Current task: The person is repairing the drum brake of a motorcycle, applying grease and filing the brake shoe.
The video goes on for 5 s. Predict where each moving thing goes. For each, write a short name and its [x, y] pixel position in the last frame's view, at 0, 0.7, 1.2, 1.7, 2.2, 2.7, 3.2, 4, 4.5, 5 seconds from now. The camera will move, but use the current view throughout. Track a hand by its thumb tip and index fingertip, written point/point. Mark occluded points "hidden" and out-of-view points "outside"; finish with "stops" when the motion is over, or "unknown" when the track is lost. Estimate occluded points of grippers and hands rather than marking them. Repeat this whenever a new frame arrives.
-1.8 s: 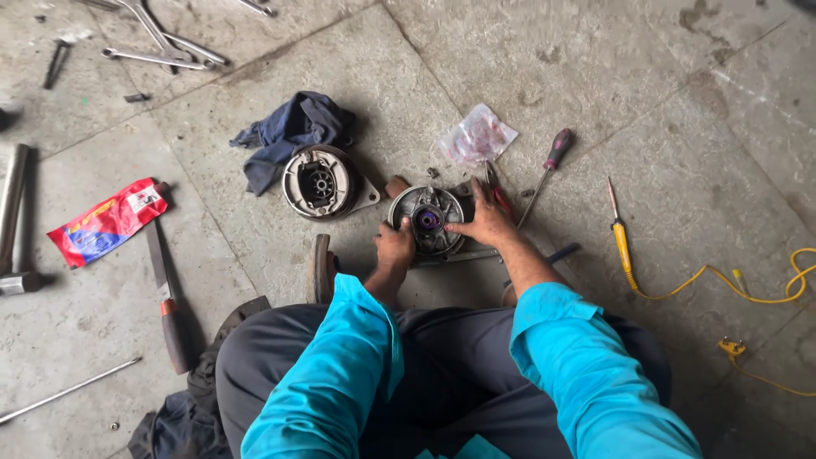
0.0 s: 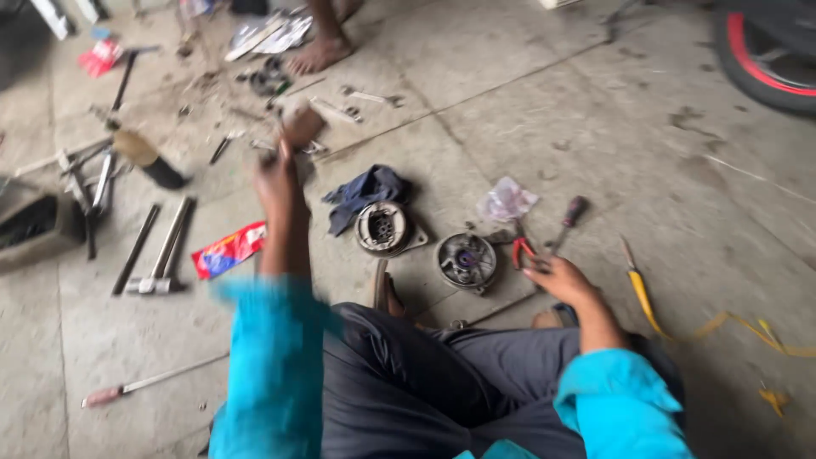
folded brown sandpaper: [302, 129] [482, 77] [543, 144] [572, 176] [550, 197] [558, 199] [575, 197] [557, 196] [517, 197] [507, 219]
curved brake shoe: hidden hidden hidden hidden hidden [424, 159] [445, 154] [481, 200] [491, 202] [481, 201]
left hand: [287, 146]/[293, 150] [432, 217]/[423, 188] [475, 172]/[467, 160] [403, 175]/[406, 178] [385, 166]/[384, 168] [412, 160]/[407, 151] [444, 162]/[442, 163] [469, 193]/[482, 190] [483, 196]/[487, 201] [479, 196]/[502, 206]
right hand: [528, 273]/[530, 260] [508, 82]/[508, 70] unknown

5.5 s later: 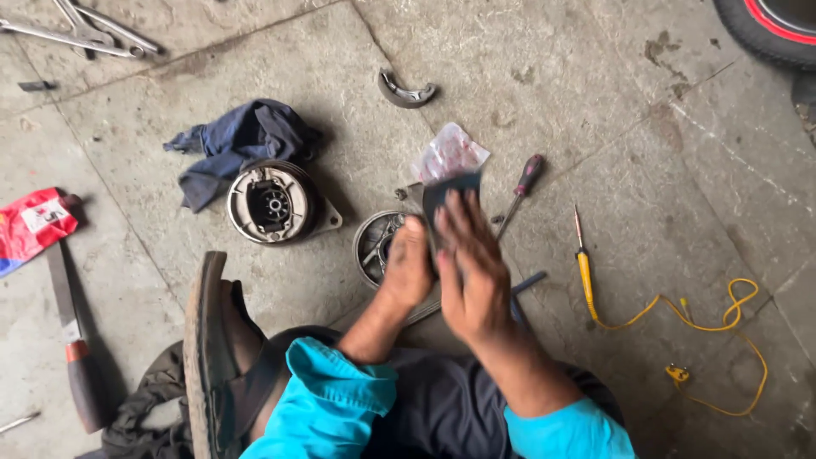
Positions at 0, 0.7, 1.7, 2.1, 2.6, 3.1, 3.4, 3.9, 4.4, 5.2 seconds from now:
folded brown sandpaper: [450, 200] [459, 246] [591, 209] [468, 273] stops
curved brake shoe: [418, 210] [421, 227] [429, 239] [434, 245] [386, 241] [345, 244] [353, 208] [384, 237] [294, 193] [110, 274]
flat file with brown and orange handle: [70, 328] [70, 328] [70, 328] [70, 328] [70, 328] [70, 328] [70, 328] [70, 328] [70, 328] [111, 251]
left hand: [406, 220]/[448, 227] [401, 220]/[454, 217] [398, 210]/[444, 220] [408, 225]/[447, 238] [355, 213]/[392, 215] [343, 212]/[338, 237] [312, 193]/[357, 193] [377, 237]/[371, 212] [325, 225]/[315, 209] [152, 276]/[131, 290]
right hand: [446, 259]/[443, 224] [442, 269]/[448, 247] [612, 197]/[599, 191] [469, 255]/[461, 251] [560, 230]/[574, 222] [575, 432]/[607, 423] [600, 453]/[620, 437] [702, 396]/[704, 375] [614, 268]/[608, 259] [456, 192]/[451, 163]

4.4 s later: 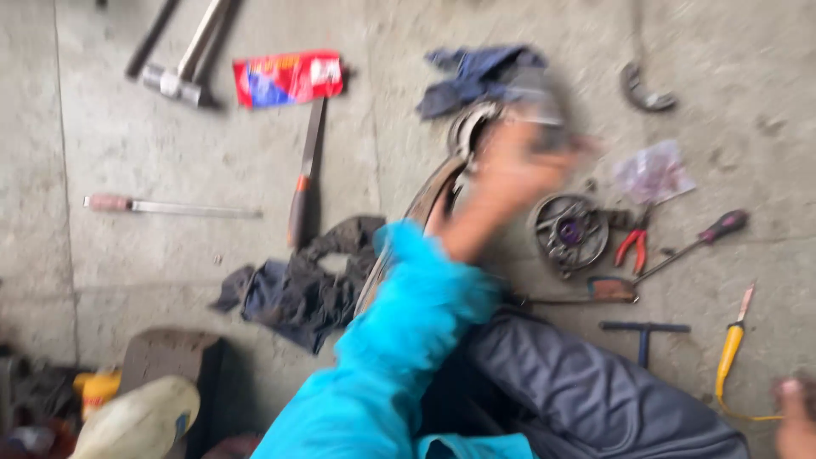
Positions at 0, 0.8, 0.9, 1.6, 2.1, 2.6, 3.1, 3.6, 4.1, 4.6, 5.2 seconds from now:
curved brake shoe: [542, 112] [342, 127] [341, 112] [601, 151] [601, 130] [627, 161] [634, 150] [609, 145] [617, 146] [610, 134] [597, 139]
flat file with brown and orange handle: [306, 172] [353, 110] [349, 89] [815, 189] [682, 178] [693, 165] [728, 157] [678, 181] [704, 155] [652, 167] [649, 182]
red and blue plastic packet: [287, 78] [287, 78] [315, 26] [330, 7] stops
left hand: [556, 151]/[553, 134] [366, 143]/[345, 147] [369, 126]/[355, 126] [592, 94]/[624, 132] [598, 83]/[614, 118] [624, 136]/[621, 161] [634, 136]/[626, 175] [611, 117]/[622, 154] [616, 128]/[608, 164] [610, 115]/[614, 129] [601, 110]/[596, 151]
right hand: [808, 380]/[803, 366] [702, 182]/[712, 152] [680, 180]/[685, 154] [749, 189]/[742, 181] [644, 240]/[670, 186] [648, 221]/[678, 176] [665, 200]/[705, 149] [643, 218]/[666, 175] [651, 187]/[671, 152] [629, 210]/[643, 168] [625, 213]/[638, 189]

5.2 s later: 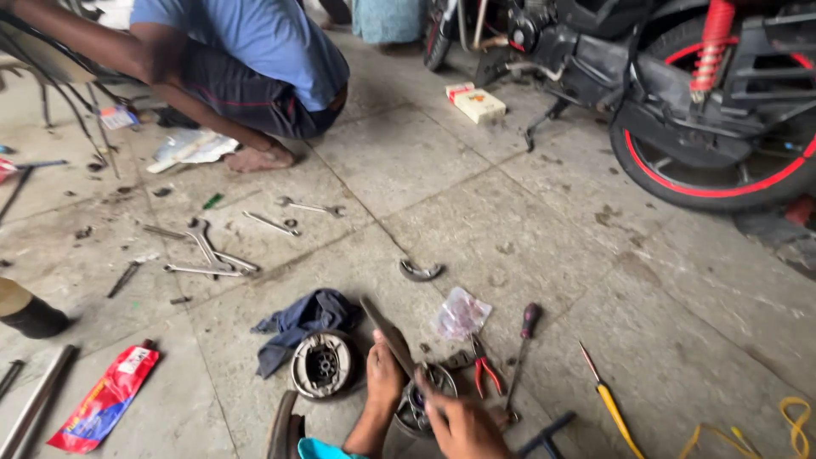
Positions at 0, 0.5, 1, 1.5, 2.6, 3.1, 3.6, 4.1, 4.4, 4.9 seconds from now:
curved brake shoe: [396, 351] [420, 348] [412, 351] [431, 365] [427, 360] [410, 368] [425, 357] [412, 365] [416, 360] [421, 366]
flat file with brown and orange handle: [414, 374] [431, 330] [451, 381] [434, 357] [435, 347] [430, 395] [435, 348] [423, 384] [428, 366] [428, 364]
left hand: [384, 333]/[404, 358] [403, 347]/[405, 332] [392, 332]/[419, 339] [413, 346]/[429, 371] [417, 356]/[434, 384] [394, 352]/[425, 372] [411, 354]/[427, 379] [395, 351]/[425, 374] [402, 352]/[429, 368] [410, 359]/[426, 377]
right hand: [430, 398]/[427, 375] [444, 356]/[441, 338] [471, 414]/[457, 374] [444, 385]/[435, 349] [441, 381]/[435, 346] [441, 421]/[432, 380] [439, 388]/[432, 351] [436, 413]/[428, 376] [437, 401]/[429, 363] [437, 400]/[431, 363]

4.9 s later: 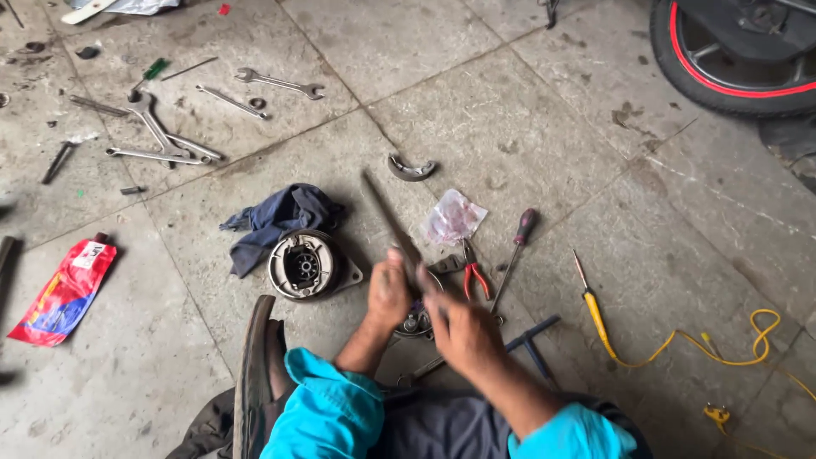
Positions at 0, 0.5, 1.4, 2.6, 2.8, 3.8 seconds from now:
curved brake shoe: [408, 265] [403, 264] [380, 250] [371, 254] [397, 277] [407, 258]
flat file with brown and orange handle: [418, 266] [412, 261] [451, 287] [403, 290] [407, 260] [422, 251]
left hand: [397, 258]/[412, 276] [385, 253]/[411, 275] [362, 238]/[392, 249] [363, 254]/[370, 257] [373, 256]/[389, 277] [389, 248]/[408, 270]
right hand: [426, 303]/[422, 266] [421, 301]/[415, 265] [460, 307]/[448, 265] [408, 313]/[403, 273] [408, 289]/[407, 247] [425, 284]/[423, 244]

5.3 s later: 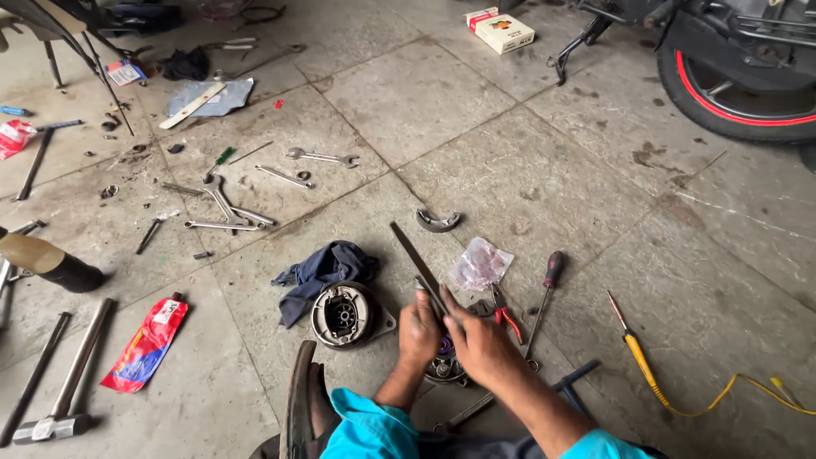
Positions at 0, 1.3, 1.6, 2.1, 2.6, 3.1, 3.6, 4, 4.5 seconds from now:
curved brake shoe: [428, 301] [424, 299] [441, 306] [445, 306] [410, 312] [436, 314] [441, 311] [452, 306] [438, 300]
flat file with brown and orange handle: [440, 301] [451, 321] [467, 320] [468, 319] [700, 248] [601, 286] [484, 336] [471, 311] [481, 333]
left hand: [419, 291]/[433, 319] [407, 290]/[436, 314] [421, 295]/[452, 313] [428, 302]/[445, 310] [386, 295]/[409, 293] [415, 293]/[439, 299] [419, 292]/[449, 304] [438, 299]/[466, 314] [426, 299]/[447, 300]
right hand: [448, 325]/[446, 288] [462, 353]/[452, 307] [466, 339]/[469, 296] [464, 334]/[465, 291] [679, 260]/[683, 242] [598, 282]/[594, 261] [485, 355]/[478, 313] [470, 339]/[464, 296] [482, 337]/[479, 306]

